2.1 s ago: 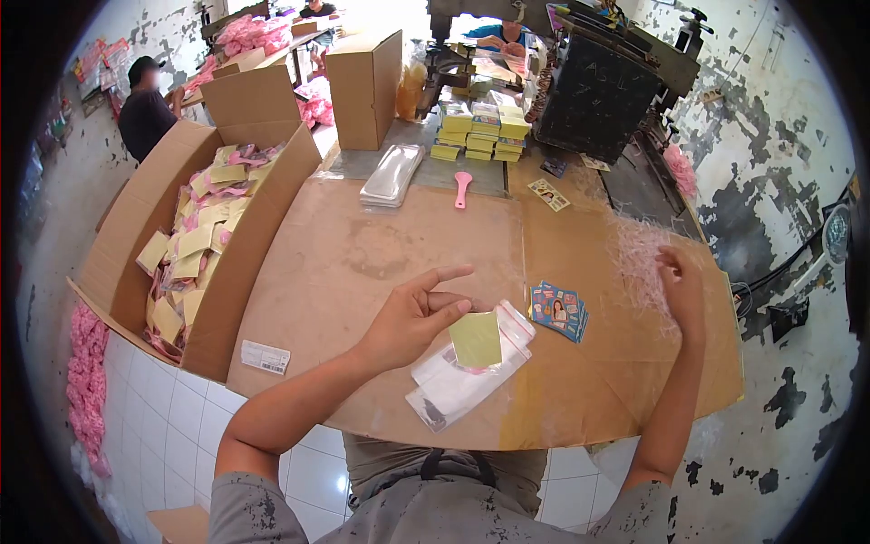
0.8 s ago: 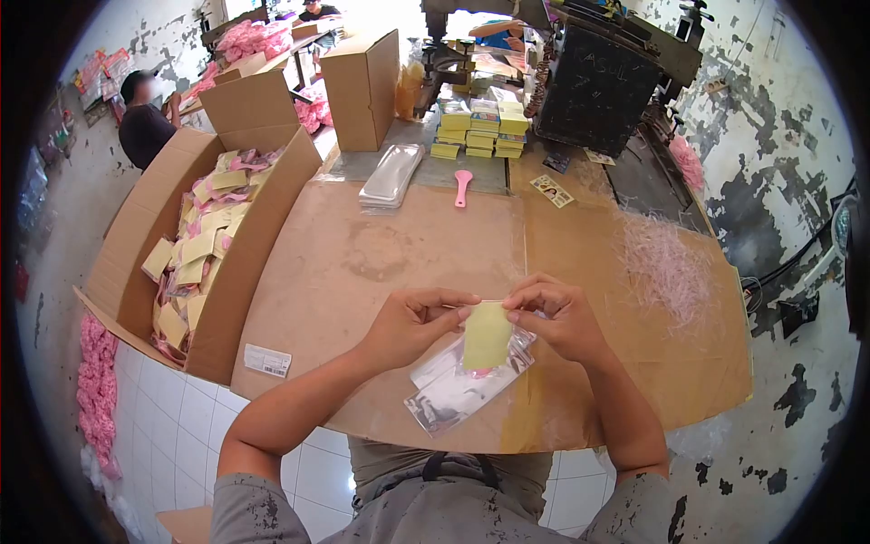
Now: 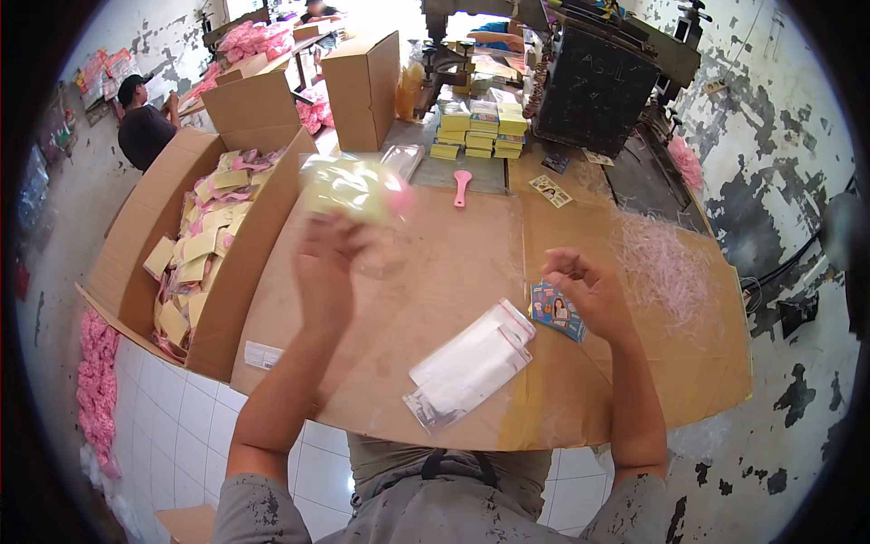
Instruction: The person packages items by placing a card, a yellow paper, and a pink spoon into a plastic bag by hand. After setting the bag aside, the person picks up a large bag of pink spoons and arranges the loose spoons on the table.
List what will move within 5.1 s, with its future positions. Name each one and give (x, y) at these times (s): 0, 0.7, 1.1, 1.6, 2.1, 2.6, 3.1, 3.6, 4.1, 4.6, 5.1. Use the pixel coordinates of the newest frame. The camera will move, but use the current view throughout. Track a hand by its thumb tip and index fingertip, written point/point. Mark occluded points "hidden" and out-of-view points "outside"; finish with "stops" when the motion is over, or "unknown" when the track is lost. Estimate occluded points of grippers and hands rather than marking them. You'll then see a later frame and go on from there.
small clear plastic bag: (470, 356) (469, 349) (454, 343) (452, 332) (451, 343) (440, 339) (435, 336) (427, 323) (419, 315) (441, 344) (427, 368)
blue picture card with yellow back: (555, 310) (555, 289) (491, 350) (516, 290) (497, 315) (473, 306) (458, 312) (432, 319) (425, 312) (445, 342) (437, 368)
pink plastic spoon: (461, 188) (461, 188) (461, 188) (461, 188) (461, 188) (461, 188) (461, 188) (461, 188) (484, 241) (488, 280) (447, 360)
left hand: (333, 217)/(344, 201) (469, 331)/(465, 317) (461, 311)/(456, 308) (457, 301)/(454, 273) (469, 322)/(470, 285) (466, 325)/(472, 287) (463, 318)/(469, 284) (454, 299)/(457, 273) (451, 294)/(455, 269) (464, 310)/(476, 295) (468, 323)/(484, 301)
right hand: (553, 280)/(548, 259) (574, 291)/(577, 280) (508, 348)/(502, 340) (535, 294)/(528, 275) (524, 310)/(516, 285) (506, 295)/(514, 273) (498, 296)/(496, 288) (474, 215)/(461, 200) (484, 226)/(483, 203) (499, 264)/(506, 232) (496, 321)/(483, 319)

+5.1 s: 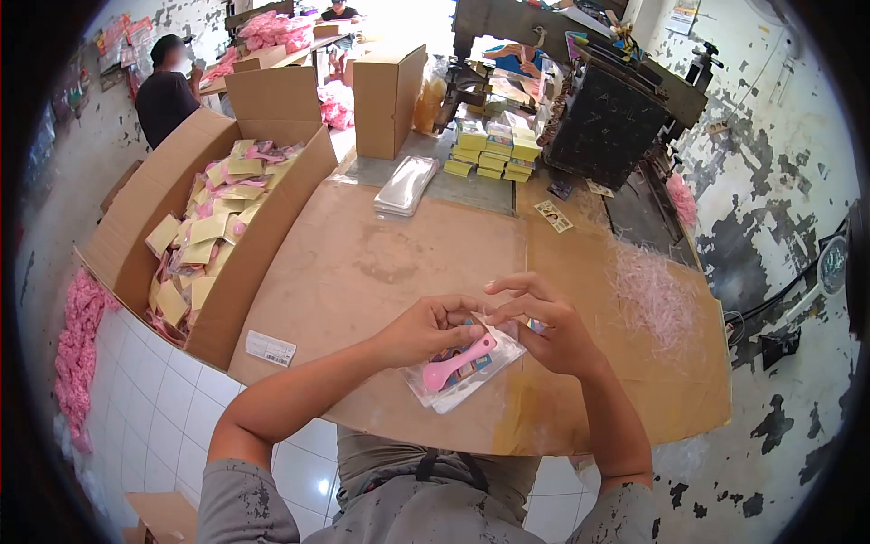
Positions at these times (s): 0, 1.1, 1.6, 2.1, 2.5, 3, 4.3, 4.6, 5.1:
small clear plastic bag: (458, 363) (475, 372) (482, 355) (490, 351) (490, 343) (495, 349) (356, 192) hidden hidden
blue picture card with yellow back: (465, 364) (481, 372) (482, 357) (490, 351) (490, 343) (495, 349) (358, 192) hidden hidden
pink plastic spoon: (457, 363) (455, 392) (470, 386) (475, 383) (476, 371) (479, 379) hidden hidden hidden
left hand: (480, 329)/(493, 312) (482, 346)/(490, 309) (474, 325)/(488, 304) (478, 319)/(484, 291) (476, 321)/(481, 308) (473, 325)/(483, 317) (329, 218)/(325, 209) (193, 188)/(189, 171) (230, 220)/(218, 195)
right hand: (506, 329)/(497, 327) (498, 324)/(501, 310) (655, 285)/(651, 277) (515, 344)/(510, 316) (510, 322)/(504, 309) (524, 327)/(515, 317) (528, 336)/(527, 314) (525, 398)/(521, 379) (534, 416)/(532, 399)

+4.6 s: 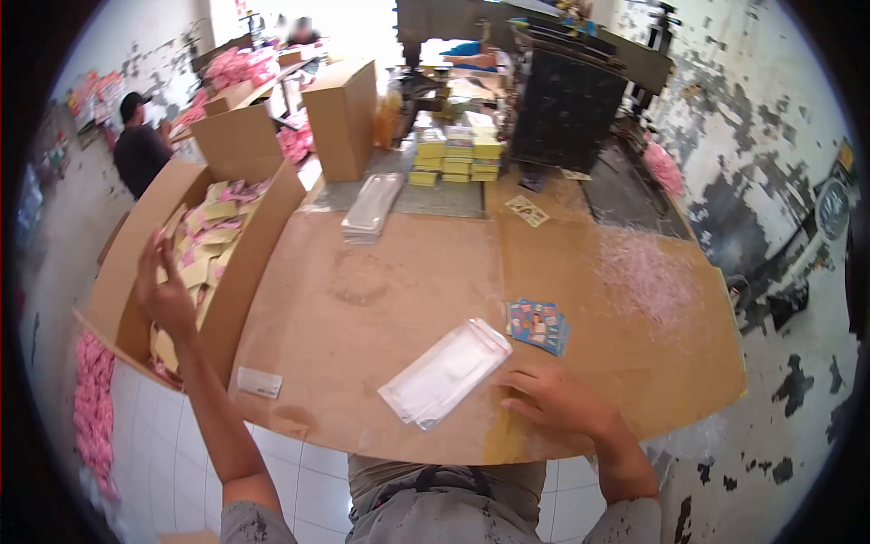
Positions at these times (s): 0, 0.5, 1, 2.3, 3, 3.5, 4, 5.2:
large bag of pink spoons: (662, 167) (662, 167) (662, 167) (660, 164) (737, 208) (726, 182) (321, 248) (348, 279)
left hand: (163, 245)/(157, 230) (207, 266)/(193, 244) (307, 373)/(289, 327) (320, 354)/(302, 323) (305, 367)/(294, 330) (304, 378)/(291, 346) (331, 330)/(247, 259) (438, 322)/(437, 312)
right hand: (506, 407)/(500, 387) (519, 423)/(515, 406) (628, 351)/(626, 336) (663, 179)/(663, 156) (761, 162)/(758, 158) (793, 97)/(772, 84) (449, 171)/(419, 163) (464, 306)/(460, 283)

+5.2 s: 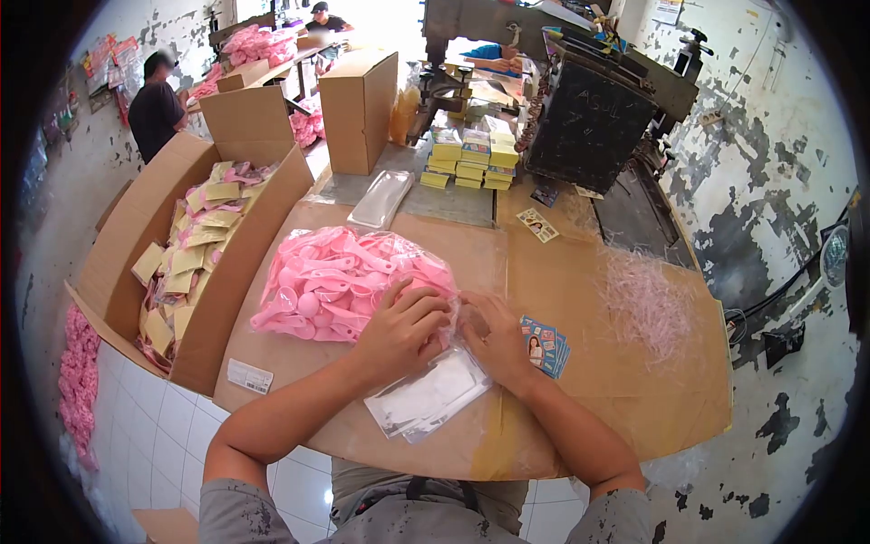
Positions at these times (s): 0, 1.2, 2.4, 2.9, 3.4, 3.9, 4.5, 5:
right hand: (468, 320)/(466, 297) (461, 329)/(465, 319) (465, 333)/(467, 325) (469, 336)/(466, 323) (462, 335)/(464, 328) stops

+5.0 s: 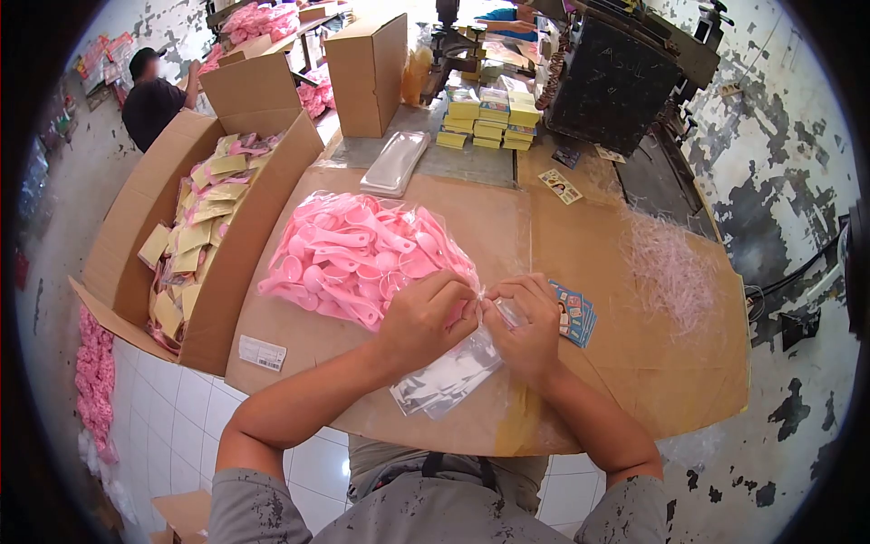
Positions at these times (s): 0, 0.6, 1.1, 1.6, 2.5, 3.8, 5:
large bag of pink spoons: (362, 258) (363, 257) (361, 257) (356, 258) (370, 256) (400, 235) (398, 247)
left hand: (472, 309)/(465, 300) (479, 310)/(476, 295) (478, 308)/(473, 295) (476, 307)/(474, 297) (467, 327)/(464, 312) (252, 168)/(262, 159) (289, 225)/(277, 202)
right hand: (489, 305)/(492, 298) (496, 306)/(498, 293) (500, 301)/(505, 287) (500, 295)/(501, 285) (528, 253)/(519, 245) (521, 263)/(524, 253) (558, 207)/(561, 198)

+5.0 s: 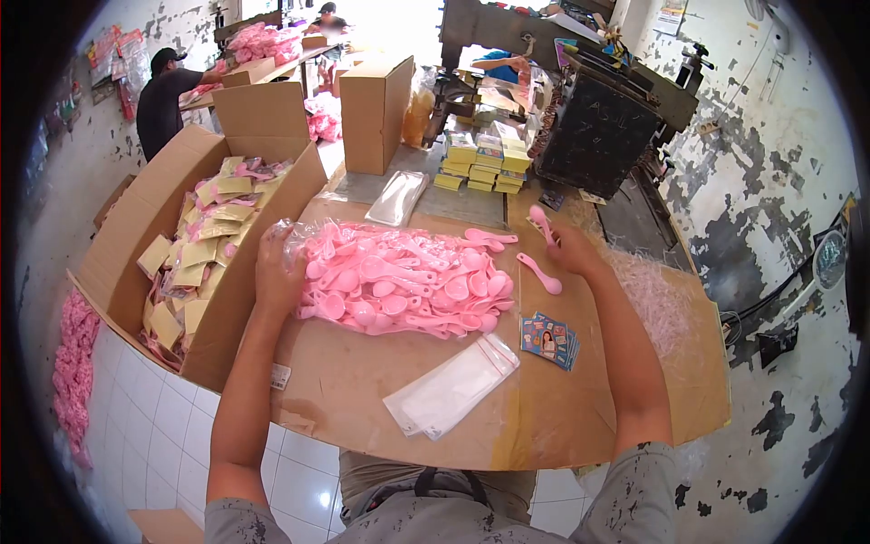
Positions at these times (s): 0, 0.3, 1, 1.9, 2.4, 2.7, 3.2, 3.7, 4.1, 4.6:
pink plastic spoon: (542, 223) (526, 205) (526, 205) (526, 205) (526, 205) (526, 205) (526, 205) hidden hidden hidden
pink plastic spoon: (540, 273) (535, 266) (538, 216) (538, 216) (538, 216) (538, 216) (538, 216) hidden hidden hidden
pink plastic spoon: (489, 237) (489, 237) (497, 241) (523, 222) stops
small bunch of pink spoons: hidden hidden hidden (514, 297) (532, 289) (538, 298) (554, 251) (535, 215) stops
pink plastic spoon: hidden hidden hidden hidden (521, 285) (524, 276) (524, 276) (539, 253) hidden hidden
pair of pink plastic spoons: hidden hidden hidden hidden hidden hidden hidden hidden (524, 254) (545, 215)
right hand: (544, 246)/(547, 239) (542, 282)/(540, 274) (507, 253)/(503, 241) (536, 303)/(527, 285) (556, 287)/(544, 269) (553, 297)/(543, 282) (577, 268)/(573, 250) (546, 274)/(542, 269) (523, 276)/(530, 284) (516, 310)/(505, 282)

